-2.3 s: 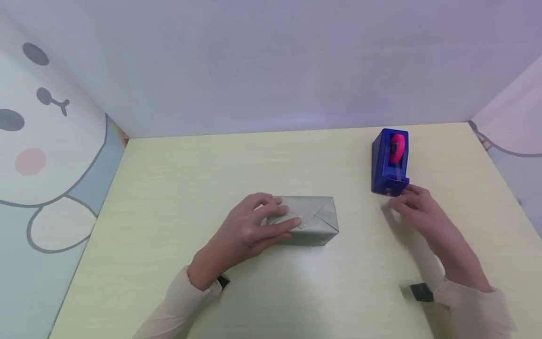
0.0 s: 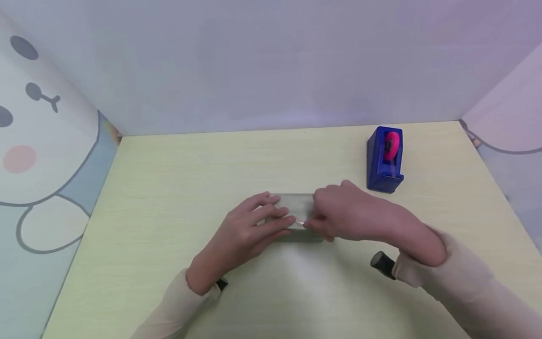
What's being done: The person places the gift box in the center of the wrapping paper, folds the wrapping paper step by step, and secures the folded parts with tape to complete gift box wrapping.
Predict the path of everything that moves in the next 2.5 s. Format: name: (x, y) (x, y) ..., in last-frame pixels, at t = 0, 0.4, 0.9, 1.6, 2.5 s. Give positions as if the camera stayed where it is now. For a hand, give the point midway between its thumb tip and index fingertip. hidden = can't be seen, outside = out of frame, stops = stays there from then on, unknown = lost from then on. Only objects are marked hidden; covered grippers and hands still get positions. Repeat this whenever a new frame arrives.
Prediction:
gift box wrapped in silver-gray paper: (297, 218) (299, 217) (299, 217) (306, 207) (294, 202)
left hand: (291, 228) (289, 229) (295, 228) (278, 193) (264, 207)
right hand: (318, 236) (336, 208) (328, 215) (322, 185) (287, 174)

